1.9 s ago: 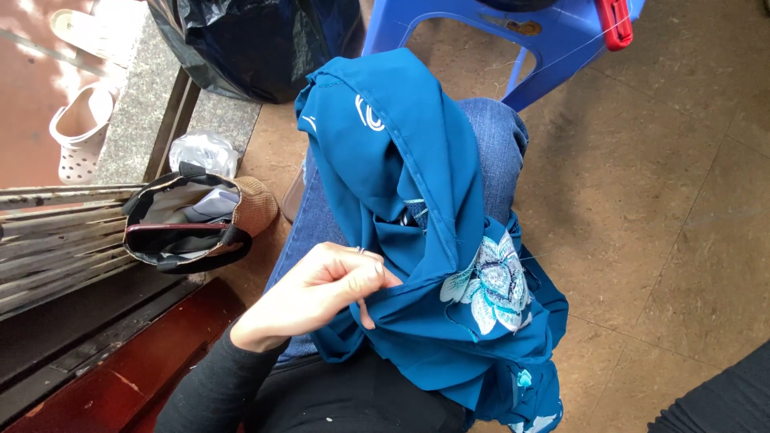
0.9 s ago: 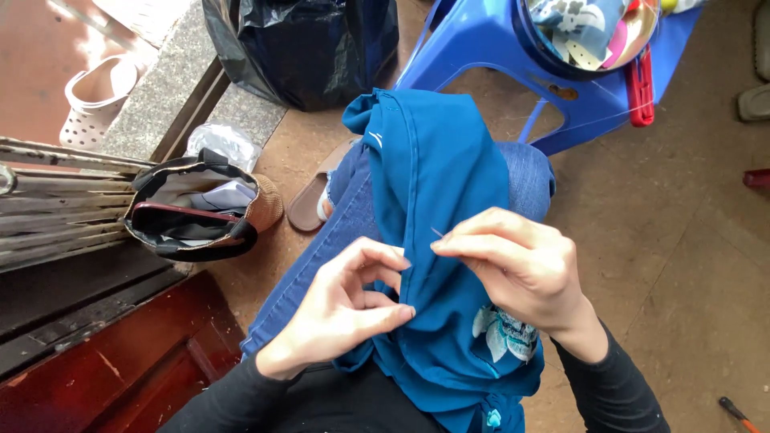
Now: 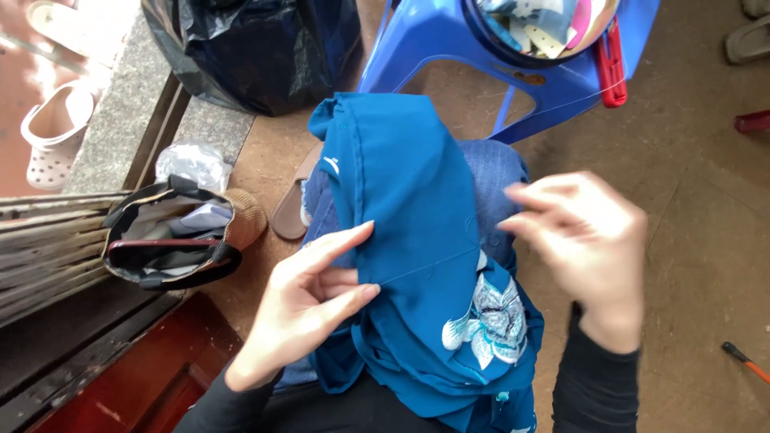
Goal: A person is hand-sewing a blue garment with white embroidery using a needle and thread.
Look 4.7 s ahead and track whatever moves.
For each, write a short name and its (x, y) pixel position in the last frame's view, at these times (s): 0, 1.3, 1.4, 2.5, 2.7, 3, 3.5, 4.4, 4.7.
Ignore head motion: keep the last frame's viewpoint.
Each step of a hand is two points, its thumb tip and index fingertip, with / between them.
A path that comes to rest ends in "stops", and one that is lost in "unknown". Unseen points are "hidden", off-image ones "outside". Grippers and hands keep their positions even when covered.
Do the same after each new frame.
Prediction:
blue garment with white embroidery: (421, 247) (433, 258) (432, 256) (413, 260) (430, 264) (431, 258) (407, 250) (407, 238) (402, 241)
red thread snips: (610, 66) (648, 66) (660, 102) (450, 241) (610, 91) (616, 51) (612, 56) stops
left hand: (374, 294)/(369, 229) (384, 303)/(378, 231) (399, 307)/(392, 227) (409, 316)/(401, 227) (409, 315)/(399, 224) (413, 316)/(405, 225) (413, 327)/(410, 231) (408, 333)/(402, 228) (406, 331)/(376, 305)
right hand: (516, 201)/(524, 184) (649, 69)/(654, 69) (657, 94)/(668, 103) (454, 247)/(451, 209) (599, 113)/(616, 72) (582, 68)/(622, 15) (420, 264)/(402, 268) (405, 273)/(394, 258) (395, 273)/(392, 261)

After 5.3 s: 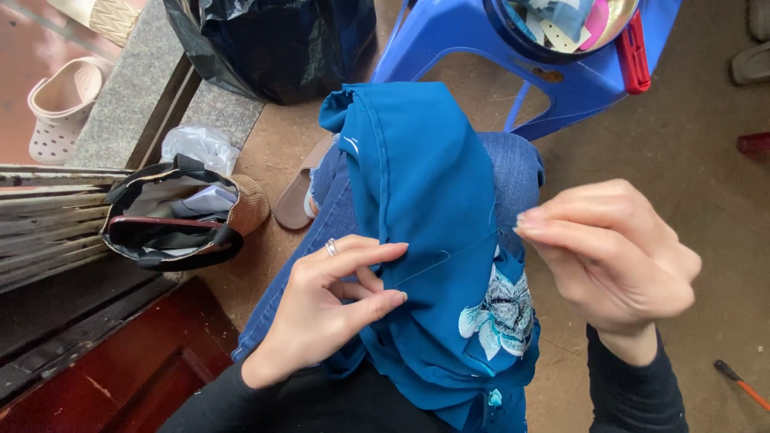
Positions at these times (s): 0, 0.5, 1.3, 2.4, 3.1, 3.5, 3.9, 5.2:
sewing needle with thread: hidden hidden (491, 174) (420, 306) (413, 278) (414, 296) (413, 296) (419, 308)
left hand: (402, 298)/(402, 250) (388, 296)/(387, 248) (394, 300)/(394, 242) (402, 288)/(404, 236) (406, 295)/(410, 239) (405, 297)/(405, 235) (406, 299)/(402, 238) (415, 311)/(409, 254)
right hand: (519, 228)/(521, 227) (526, 229)/(531, 214) (493, 176)/(500, 177) (425, 315)/(424, 309) (422, 289)/(419, 275) (424, 306)/(424, 294) (422, 311)/(424, 296) (425, 315)/(430, 309)

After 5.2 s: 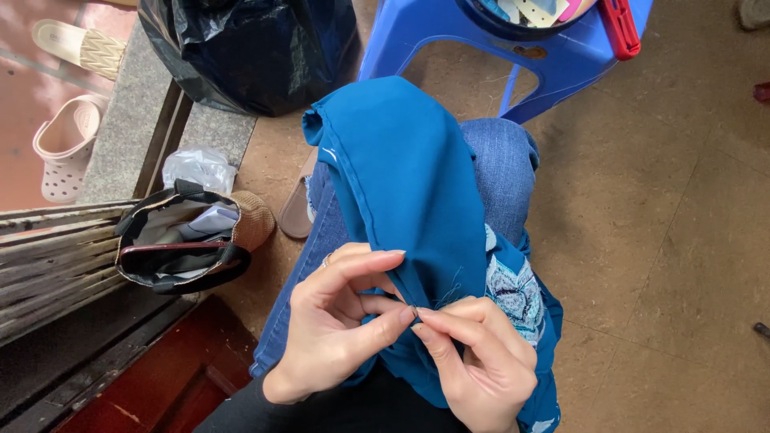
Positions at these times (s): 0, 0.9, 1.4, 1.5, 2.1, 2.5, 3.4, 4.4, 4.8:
blue garment with white embroidery: (433, 241) (445, 259) (433, 238) (430, 243) (430, 255) (445, 249) (442, 245) stops
sewing needle with thread: (414, 312) hidden hidden hidden hidden hidden (439, 312) stops
left hand: (410, 315)/(397, 258) (407, 311)/(429, 255) (419, 323)/(424, 234) (421, 327)/(426, 233) (403, 336)/(426, 238) (402, 326)/(439, 257) (430, 310)/(413, 239) (429, 312)/(407, 251) (430, 321)/(410, 246)
right hand: (421, 318)/(424, 312) (337, 232)/(353, 210) (417, 254)/(412, 258) (422, 273)/(412, 271) (439, 257)/(389, 234) (351, 231)/(421, 199) (443, 321)/(448, 316) (445, 318)/(442, 308) (447, 315)/(443, 314)

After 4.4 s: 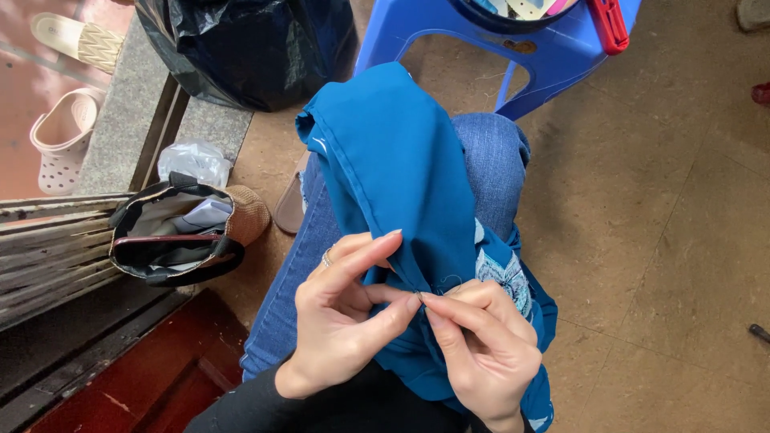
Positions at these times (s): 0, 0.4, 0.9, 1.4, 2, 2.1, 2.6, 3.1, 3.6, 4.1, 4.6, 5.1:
sewing needle with thread: (419, 296) (422, 300) (422, 295) (421, 295) (407, 294) (406, 294) (406, 290) (410, 293) (405, 291) (402, 299) (403, 303) (406, 296)
left hand: (415, 301)/(394, 240) (416, 310)/(397, 235) (412, 299)/(398, 240) (396, 285)/(388, 245) (391, 279)/(375, 242) (390, 279)/(373, 245) (388, 284)/(372, 252) (394, 291)/(373, 247) (392, 286)/(375, 253) (395, 295)/(383, 257) (398, 298)/(386, 253) (399, 293)/(389, 239)
right hand: (431, 307)/(427, 296) (433, 304)/(429, 303) (420, 303)/(431, 292) (421, 298)/(429, 294) (410, 300)/(416, 293) (408, 300)/(414, 292) (411, 299)/(413, 294) (415, 302)/(416, 296) (413, 298)/(415, 292) (409, 303)/(412, 298) (405, 304)/(412, 300) (407, 292)/(419, 294)

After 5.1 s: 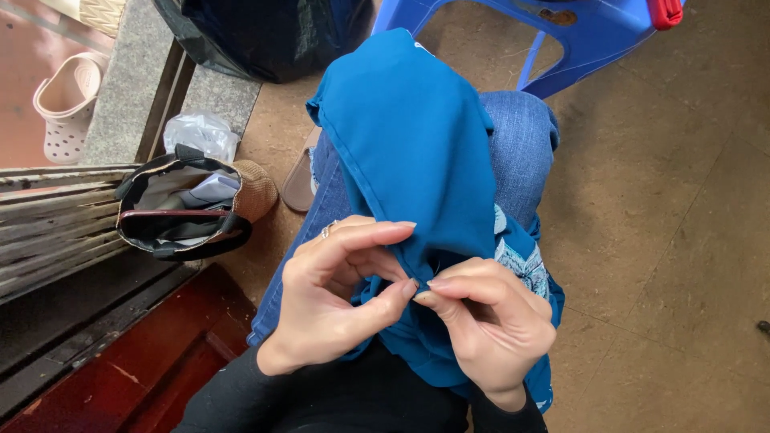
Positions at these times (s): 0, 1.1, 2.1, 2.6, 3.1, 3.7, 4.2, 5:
blue garment with white embroidery: (439, 214) (434, 211) (437, 208) (432, 210) (423, 206) (424, 207) (419, 210) (441, 234)
sewing needle with thread: (421, 290) (414, 284) (412, 267) (407, 272) (402, 276) (404, 279) (418, 242) hidden
left hand: (414, 286)/(406, 229) (402, 279)/(398, 230) (405, 273)/(397, 224) (392, 257)/(384, 231) (396, 268)/(390, 224) (402, 279)/(407, 228) (403, 256)/(424, 228) (399, 263)/(410, 300)
right hand: (422, 285)/(436, 289) (425, 286)/(423, 287) (422, 271)/(418, 263) (418, 277)/(418, 267) (416, 279)/(412, 273) (419, 283)/(419, 276) (424, 241)/(429, 234) unknown

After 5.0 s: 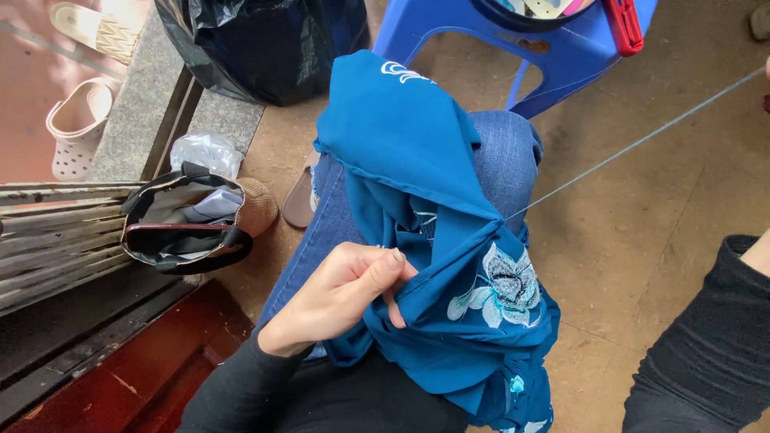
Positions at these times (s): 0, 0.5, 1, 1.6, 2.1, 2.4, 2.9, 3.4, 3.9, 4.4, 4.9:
blue garment with white embroidery: (439, 235) (440, 236) (446, 227) (447, 224) (422, 214) (413, 211) stops
sewing needle with thread: hidden hidden hidden hidden (411, 276) (398, 276) (395, 278) (395, 283) (398, 288) (400, 283) (394, 280)
left hand: (401, 260)/(411, 297) (396, 251)/(417, 302) (436, 292)/(411, 293) (414, 233)/(424, 235) (375, 257)/(372, 232) (385, 280)/(377, 241) (388, 282)/(383, 246) (390, 285)/(385, 245) (393, 292)/(388, 243) (384, 276)/(378, 237) (385, 276)/(378, 241)

